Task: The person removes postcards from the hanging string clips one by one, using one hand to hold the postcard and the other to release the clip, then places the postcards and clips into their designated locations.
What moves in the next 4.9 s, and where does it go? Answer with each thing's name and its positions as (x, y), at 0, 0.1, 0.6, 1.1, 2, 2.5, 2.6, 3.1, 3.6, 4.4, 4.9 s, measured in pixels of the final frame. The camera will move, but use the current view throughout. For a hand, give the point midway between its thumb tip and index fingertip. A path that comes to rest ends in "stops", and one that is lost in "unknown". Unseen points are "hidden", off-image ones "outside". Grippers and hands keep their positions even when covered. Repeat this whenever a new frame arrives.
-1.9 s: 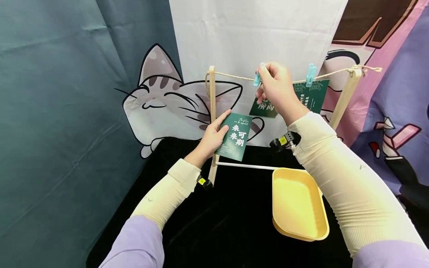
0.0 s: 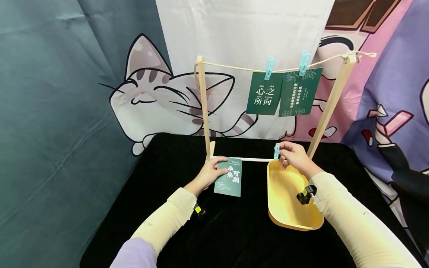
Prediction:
green postcard reading 未来可期: (228, 177) (228, 180) (227, 184) (226, 188) (226, 191) stops
light blue clothespin: (276, 151) (276, 154) (276, 171) (275, 180) (274, 182) stops
left hand: (228, 166) (228, 169) (227, 175) (226, 180) (225, 184) (226, 187) (226, 187) (223, 176) (223, 152) (244, 109) (254, 89)
right hand: (278, 151) (278, 154) (277, 172) (278, 185) (276, 185) (276, 187) (276, 187) (277, 181) (291, 159) (283, 109) (272, 56)

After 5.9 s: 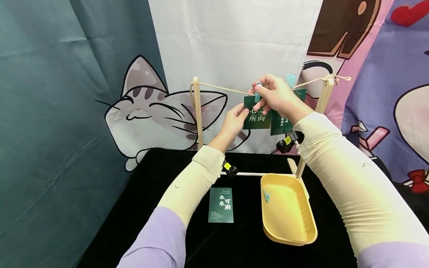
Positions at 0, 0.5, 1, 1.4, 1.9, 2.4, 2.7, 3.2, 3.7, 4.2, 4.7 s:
green postcard reading 心之所向: (257, 112) (254, 115) (252, 116) (248, 127) (236, 147) (231, 169) (227, 179) (220, 193) (220, 201) stops
light blue clothespin: (258, 92) (256, 90) (257, 84) (254, 93) (257, 117) (259, 141) (267, 154) (272, 185) (276, 197) stops
left hand: (251, 107) (249, 108) (245, 110) (241, 119) (228, 132) (226, 163) (223, 174) (217, 190) (216, 200) stops
right hand: (254, 86) (258, 79) (262, 74) (256, 83) (259, 107) (259, 142) (267, 157) (273, 187) (280, 201) stops

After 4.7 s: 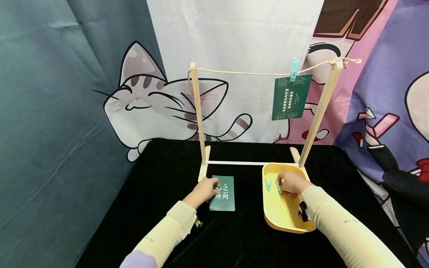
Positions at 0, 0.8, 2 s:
left hand: (218, 192) (221, 182) (278, 96)
right hand: (281, 190) (289, 175) (297, 49)

